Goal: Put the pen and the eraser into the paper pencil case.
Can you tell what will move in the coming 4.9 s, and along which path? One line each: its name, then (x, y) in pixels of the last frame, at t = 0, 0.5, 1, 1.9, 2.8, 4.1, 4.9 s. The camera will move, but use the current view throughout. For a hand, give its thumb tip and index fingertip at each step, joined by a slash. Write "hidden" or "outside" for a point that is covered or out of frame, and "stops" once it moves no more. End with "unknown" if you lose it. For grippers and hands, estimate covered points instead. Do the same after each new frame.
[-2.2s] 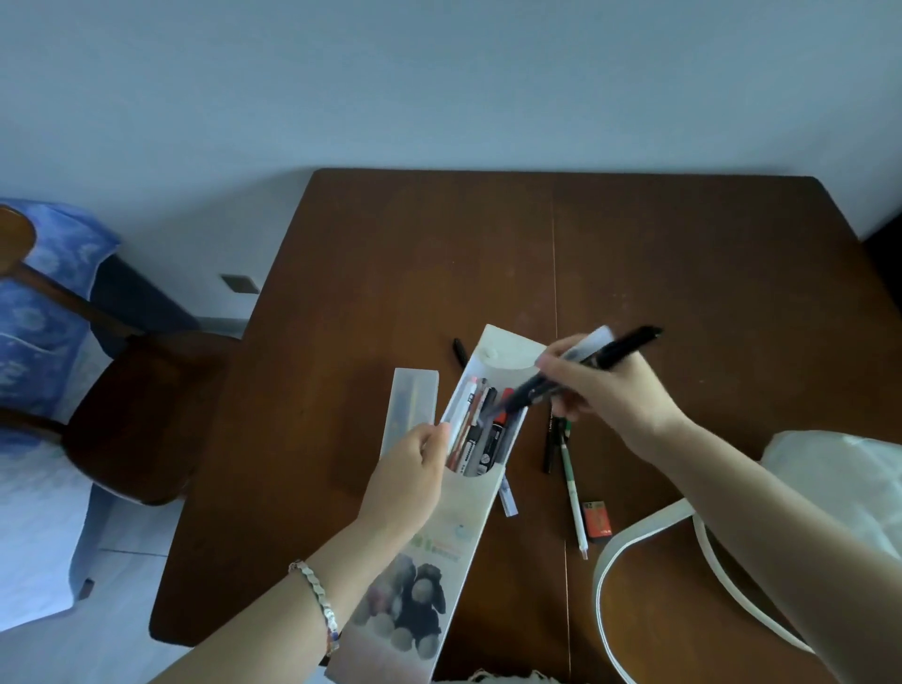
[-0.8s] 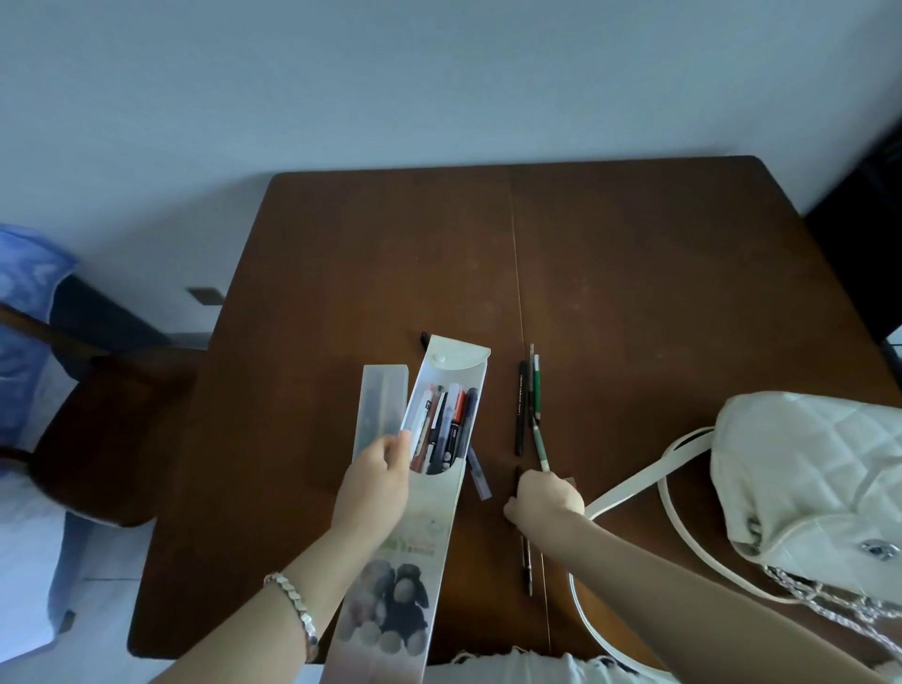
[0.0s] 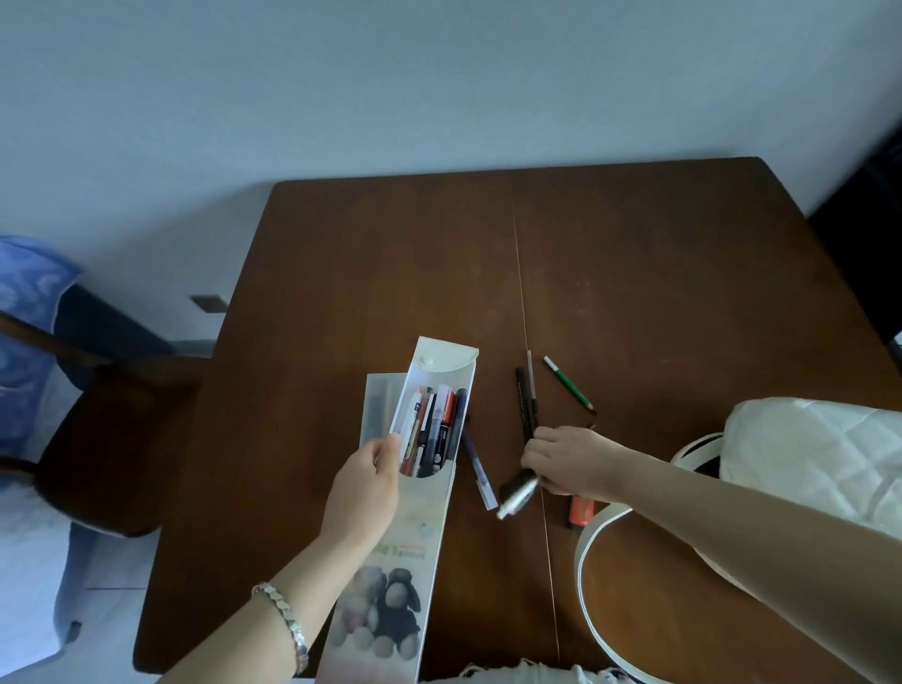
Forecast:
printed paper pencil case: (402, 515) (439, 516) (451, 519) (418, 465) (410, 478) (442, 499) (378, 477)
white and green pen: (527, 489) (531, 382) (516, 419) (469, 396) (469, 396) hidden hidden
slim black pen: (519, 481) (525, 374) (506, 410) (458, 399) (458, 399) hidden hidden
black pen and thin grey pen pair: (527, 399) (527, 399) (527, 399) (527, 399) (563, 394) (491, 387) (392, 374)
left hand: (393, 430)/(402, 465) (440, 426)/(449, 459) (455, 424)/(467, 436) (415, 385)/(422, 414) (409, 401)/(418, 432) (443, 412)/(452, 428) (347, 395)/(360, 429)
right hand: (539, 473)/(524, 461) (497, 360)/(490, 355) (484, 393)/(496, 365) (556, 391)/(512, 381) (539, 389)/(525, 379) (456, 370)/(481, 328) (488, 475)/(458, 472)

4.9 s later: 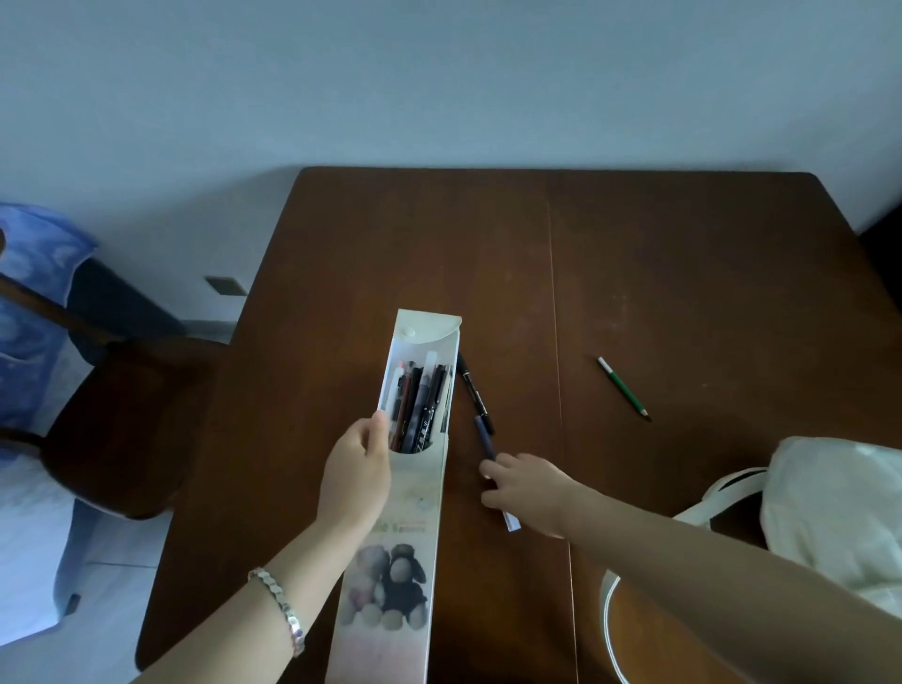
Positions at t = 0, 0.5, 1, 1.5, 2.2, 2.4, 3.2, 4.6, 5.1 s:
printed paper pencil case: (403, 494) (392, 454) (407, 445) (474, 502) (508, 547) (507, 549) (531, 581) (472, 551) (489, 554)
red eraser: (608, 538) (608, 538) (608, 538) (608, 538) (608, 538) (608, 538) (608, 538) (596, 515) (616, 408)
lavender pen: (498, 475) (487, 350) (486, 356) (556, 367) (563, 464) (554, 457) (588, 486) (573, 507) (573, 507)
black capped marker pen: (475, 395) (475, 395) (485, 373) (546, 358) (551, 453) (554, 492) stops
left hand: (376, 405)/(385, 440) (367, 379)/(380, 418) (387, 371)/(402, 399) (475, 410)/(485, 449) (508, 444)/(519, 465) (510, 445)/(518, 472) (545, 469)/(539, 486) (478, 456)/(471, 463) (500, 461)/(501, 473)
right hand: (512, 495)/(480, 487) (486, 354)/(479, 350) (480, 378)/(482, 358) (539, 345)/(574, 291) (568, 461)/(563, 411) (621, 439)/(617, 411) (651, 459)/(600, 400) (583, 535)/(589, 492) (619, 416)/(607, 385)

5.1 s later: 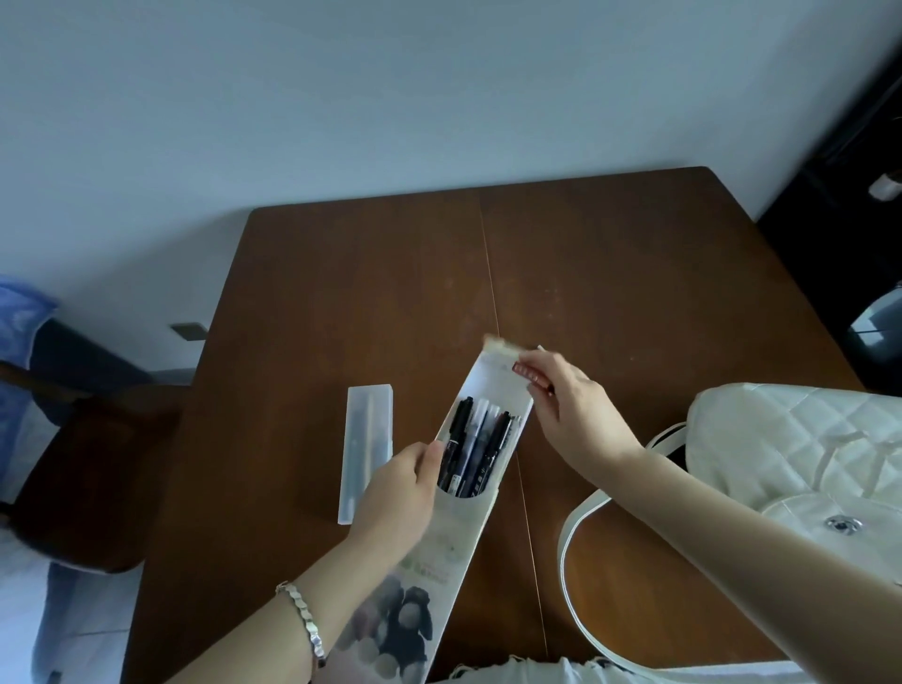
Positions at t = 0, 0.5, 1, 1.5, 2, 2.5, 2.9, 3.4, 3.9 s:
printed paper pencil case: (440, 522) (453, 532) (460, 535) (449, 541) (465, 502) (475, 447) (475, 473) (487, 468) (482, 458)
red eraser: (531, 375) (514, 385) (546, 405) (544, 407) hidden hidden hidden hidden hidden
left hand: (439, 436)/(447, 451) (456, 446)/(464, 460) (467, 446)/(470, 455) (465, 439)/(465, 441) (462, 374)/(453, 381) (415, 413)/(430, 439) (409, 414)/(401, 435) (451, 424)/(422, 435) (457, 444)/(420, 435)
right hand: (534, 382)/(522, 358) (526, 402)/(515, 389) (531, 403)/(528, 396) (555, 390)/(535, 385) (529, 395)/(513, 409) (554, 420)/(554, 375) (536, 442)/(524, 389) (562, 474)/(552, 474) (543, 472)/(558, 441)

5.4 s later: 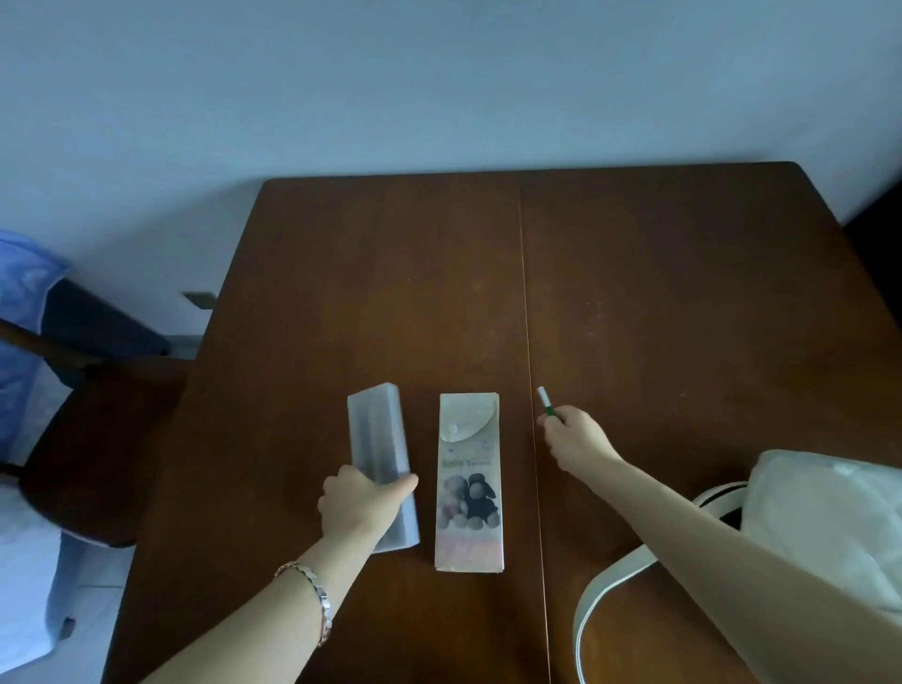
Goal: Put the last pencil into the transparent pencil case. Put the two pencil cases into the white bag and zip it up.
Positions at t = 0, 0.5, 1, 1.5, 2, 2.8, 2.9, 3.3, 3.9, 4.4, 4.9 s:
transparent plastic pencil case: (382, 463) (499, 479) (497, 493) (494, 495) (503, 495) (388, 472) (379, 479) (385, 486) stops
white quilted bag: (829, 525) (829, 525) (829, 525) (829, 525) (829, 525) (829, 525) (829, 525) (829, 525) (845, 543) (765, 500) (643, 570)
short green pencil: (548, 406) (569, 413) (594, 421) (563, 458) (532, 496) hidden hidden hidden hidden hidden hidden
left hand: (416, 473)/(365, 478) (527, 484)/(488, 453) (488, 454)/(474, 468) (487, 463)/(472, 471) (502, 475)/(492, 487) (423, 490)/(355, 477) (414, 497)/(347, 486) (478, 475)/(462, 460) (688, 550)/(680, 562) (846, 648)/(811, 637) (605, 556)/(608, 580)
right hand: (543, 416)/(536, 423) (520, 406)/(477, 423) (600, 435)/(584, 394) (536, 462)/(530, 487) (540, 456)/(520, 479) (543, 497)/(529, 487) (555, 508)/(539, 500) (624, 513)/(611, 500) (891, 652)/(886, 577) (847, 611)/(811, 531) (632, 573)/(640, 546)

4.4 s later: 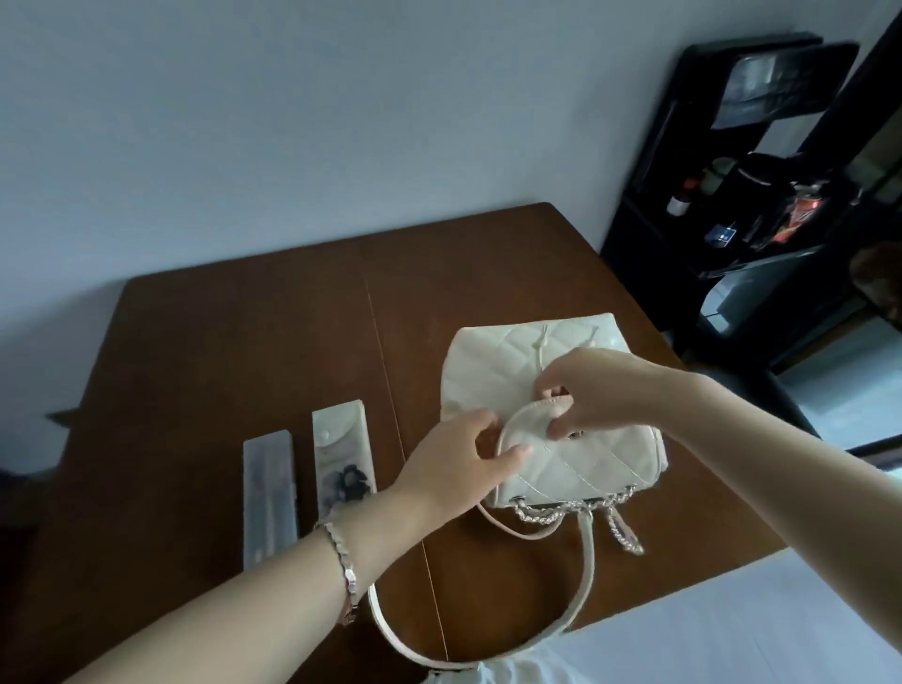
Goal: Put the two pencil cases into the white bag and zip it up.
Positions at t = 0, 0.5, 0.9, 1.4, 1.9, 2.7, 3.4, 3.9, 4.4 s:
white quilted bag: (550, 412) (485, 498) (457, 517) (463, 519) (456, 501) (463, 502) (474, 516) (464, 514) (454, 499)
left hand: (530, 439)/(517, 443) (413, 455)/(421, 474) (391, 467)/(396, 498) (389, 466)/(395, 498) (383, 467)/(406, 475) (389, 437)/(392, 427) (408, 473)/(412, 450) (375, 550)/(389, 528) (395, 427)/(376, 454)
right hand: (540, 427)/(525, 394) (426, 455)/(430, 438) (417, 467)/(431, 466) (426, 466)/(431, 473) (426, 451)/(424, 450) (423, 422)/(434, 443) (398, 455)/(420, 421) (365, 362)/(390, 367) (429, 510)/(432, 484)

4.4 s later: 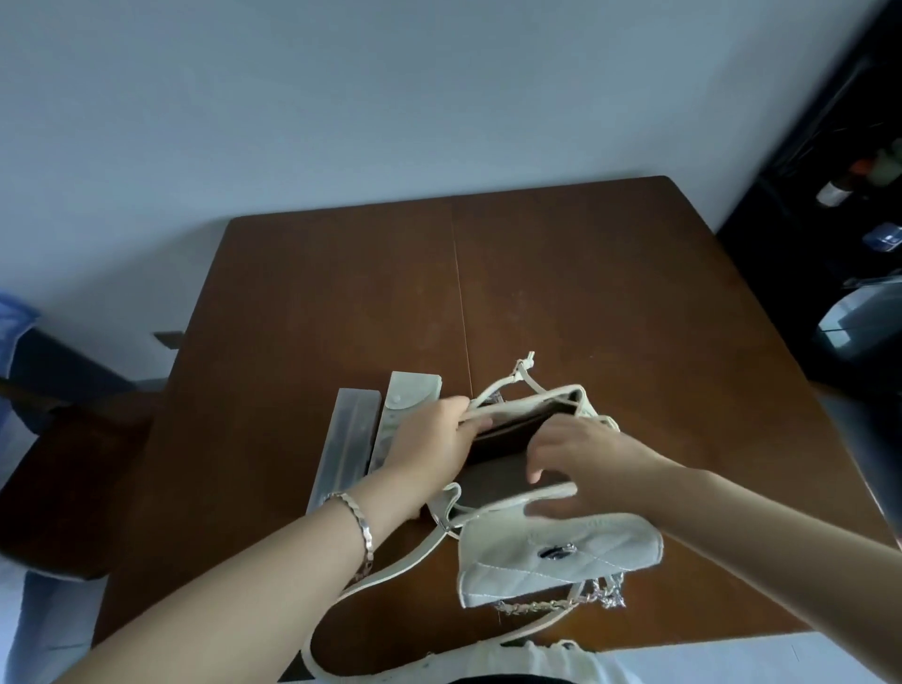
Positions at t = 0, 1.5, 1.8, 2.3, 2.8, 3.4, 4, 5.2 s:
printed paper pencil case: (407, 399) (409, 388) (407, 414) (471, 419) (570, 321) (494, 350) (462, 440) (447, 467)
white quilted bag: (536, 494) (294, 471) (283, 469) (317, 471) (480, 505) (466, 493) (505, 499) (506, 507)
left hand: (486, 411)/(466, 436) (239, 380)/(259, 372) (237, 382)/(257, 378) (283, 381)/(306, 380) (455, 403)/(460, 396) (398, 429)/(415, 397) (404, 468)/(439, 436) (401, 473)/(457, 416)
right hand: (517, 506)/(519, 477) (429, 432)/(394, 409) (429, 415)/(397, 404) (506, 438)/(474, 382) (583, 378)/(555, 347) (510, 424)/(473, 365) (490, 458)/(467, 409) (488, 463)/(473, 433)

